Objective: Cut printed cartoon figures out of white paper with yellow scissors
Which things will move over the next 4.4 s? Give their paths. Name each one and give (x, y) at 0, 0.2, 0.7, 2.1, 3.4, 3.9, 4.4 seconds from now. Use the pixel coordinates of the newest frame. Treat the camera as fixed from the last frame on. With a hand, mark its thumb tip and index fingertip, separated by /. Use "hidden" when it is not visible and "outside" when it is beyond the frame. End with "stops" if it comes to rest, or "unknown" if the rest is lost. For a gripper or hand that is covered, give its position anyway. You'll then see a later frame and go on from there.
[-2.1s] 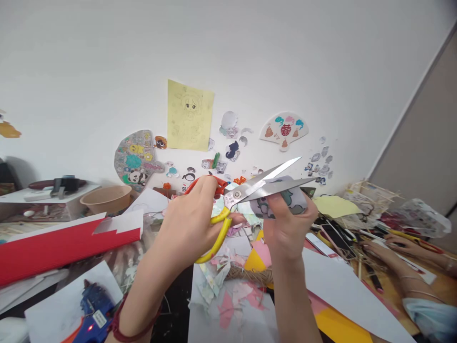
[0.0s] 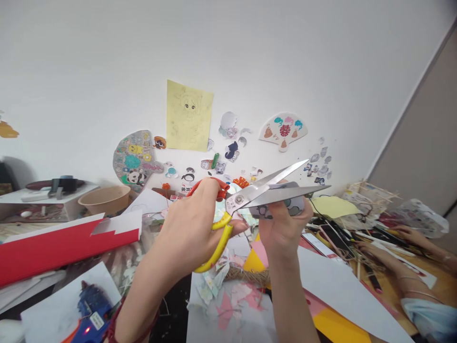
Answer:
white paper with printed green cartoon dragon: (280, 202) (279, 202) (280, 203) (282, 198) (289, 202) (292, 202) (295, 205)
left hand: (233, 218)/(219, 202) (234, 213)/(217, 203) (235, 214)/(217, 204) (236, 207)/(217, 203) (237, 213)/(219, 205) (234, 218)/(218, 208) (232, 216)/(215, 208)
right hand: (264, 192)/(268, 197) (264, 193)/(266, 198) (264, 193)/(267, 197) (267, 188)/(270, 199) (272, 192)/(273, 198) (274, 195)/(277, 198) (277, 198)/(279, 202)

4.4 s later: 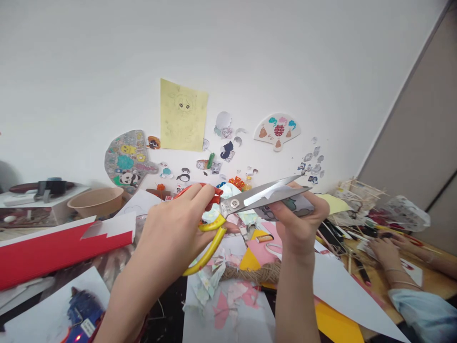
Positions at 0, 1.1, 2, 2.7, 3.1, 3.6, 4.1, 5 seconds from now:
yellow and red handled scissors: (233, 204) (231, 210) (219, 198) (216, 199) (216, 199) (201, 188) (210, 187) (205, 184)
white paper with printed green cartoon dragon: (287, 204) (291, 207) (257, 193) (242, 195) (242, 196) (256, 191) (255, 201) (244, 198)
left hand: (226, 216)/(209, 208) (221, 220)/(205, 212) (221, 208)/(201, 214) (216, 207)/(206, 209) (217, 208)/(205, 214) (208, 191)/(195, 187) (234, 200)/(218, 200) (230, 204)/(212, 199)
right hand: (270, 198)/(271, 202) (273, 209)/(274, 208) (243, 191)/(248, 197) (231, 196)/(231, 193) (232, 196)/(235, 197) (246, 187)/(254, 194) (241, 199)/(246, 204) (239, 215)/(252, 218)

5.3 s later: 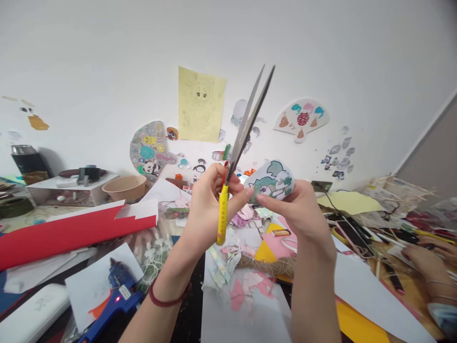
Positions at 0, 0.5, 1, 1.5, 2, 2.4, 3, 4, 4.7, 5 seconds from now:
yellow and red handled scissors: (231, 169) (223, 161) (235, 174) (239, 173) (261, 188) (264, 188) (264, 189) (263, 189) (265, 190) (266, 194)
white paper with printed green cartoon dragon: (271, 182) (264, 173) (266, 176) (300, 164) (323, 169) (325, 171) (333, 173) (337, 175) (343, 167) (349, 163)
left hand: (255, 194)/(235, 186) (253, 185)/(230, 182) (252, 188)/(232, 182) (258, 190)/(239, 179) (268, 199)/(258, 190) (272, 200)/(258, 189) (269, 202)/(255, 193) (264, 203)/(251, 193) (261, 204)/(247, 195) (259, 212)/(250, 195)
right hand: (255, 199)/(258, 192) (253, 195)/(254, 188) (247, 194)/(249, 200) (274, 172)/(276, 174) (295, 172)/(287, 165) (289, 174)/(286, 165) (294, 174)/(288, 162) (295, 178)/(299, 167) (308, 182)/(304, 186) (311, 186)/(315, 193)

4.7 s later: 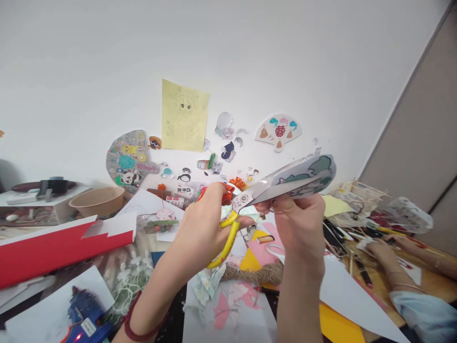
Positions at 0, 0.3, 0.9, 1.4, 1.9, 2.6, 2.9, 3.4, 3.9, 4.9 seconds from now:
white paper with printed green cartoon dragon: (301, 177) (305, 174) (309, 172) (309, 175) (314, 173) (315, 174) (316, 173) (317, 170) (316, 167) (294, 154)
left hand: (238, 212)/(226, 205) (237, 221)/(229, 204) (243, 220)/(235, 203) (250, 213)/(234, 200) (245, 220)/(234, 202) (246, 219)/(233, 204) (247, 221)/(233, 208) (244, 218)/(232, 209) (244, 219)/(232, 208) (254, 217)/(244, 217)
right hand: (274, 191)/(272, 194) (278, 194)/(281, 200) (274, 193)/(278, 206) (266, 186)/(268, 202) (272, 190)/(273, 204) (269, 190)/(271, 205) (272, 191)/(274, 202) (274, 194)/(282, 205) (276, 195)/(286, 205) (278, 187)/(279, 193)

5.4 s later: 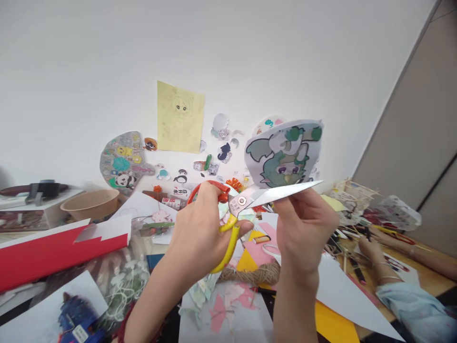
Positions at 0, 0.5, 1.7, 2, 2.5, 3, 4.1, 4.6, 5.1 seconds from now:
white paper with printed green cartoon dragon: (285, 157) (287, 157) (281, 160) (281, 159) (283, 156) (288, 153) (298, 182) (291, 198) (292, 203)
left hand: (230, 219)/(222, 202) (236, 220)/(225, 206) (236, 220)/(222, 211) (236, 222)/(222, 212) (240, 219)/(223, 212) (245, 217)/(225, 212) (231, 212)/(216, 206) (232, 212)/(214, 205) (227, 221)/(215, 209)
right hand: (272, 190)/(273, 188) (274, 192)/(275, 191) (276, 196)/(277, 191) (274, 193)/(277, 186) (273, 192)/(276, 185) (274, 191)/(275, 189) (268, 191)/(275, 179) (271, 201)/(278, 199) (270, 198)/(272, 200)

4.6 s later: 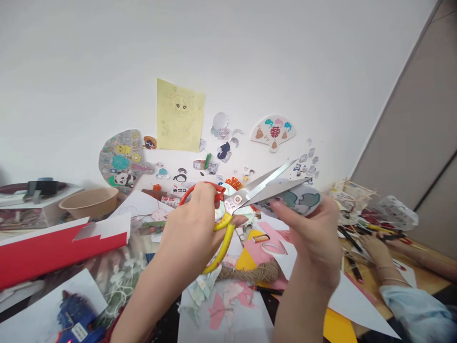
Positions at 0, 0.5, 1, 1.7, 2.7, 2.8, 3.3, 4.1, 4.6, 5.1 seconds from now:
yellow and red handled scissors: (237, 200) (238, 206) (236, 206) (236, 208) (239, 210) (239, 210) (238, 213) (238, 216) (235, 212) (235, 213)
white paper with printed green cartoon dragon: (293, 198) (294, 203) (292, 203) (294, 207) (301, 208) (301, 208) (305, 211) (302, 212) stops
left hand: (232, 212)/(215, 204) (228, 221)/(215, 208) (232, 221)/(214, 205) (231, 219)/(214, 206) (232, 221)/(214, 213) (233, 222)/(214, 212) (234, 223)/(215, 214) (227, 231)/(211, 220) (222, 228)/(212, 209) (226, 227)/(216, 215)
right hand: (272, 201)/(280, 199) (272, 198)/(274, 200) (270, 200)/(273, 204) (270, 200)/(273, 204) (272, 201)/(276, 211) (274, 200)/(277, 211) (275, 203)/(276, 211) (274, 210)/(278, 217) (275, 208)/(282, 220) (272, 206)/(276, 216)

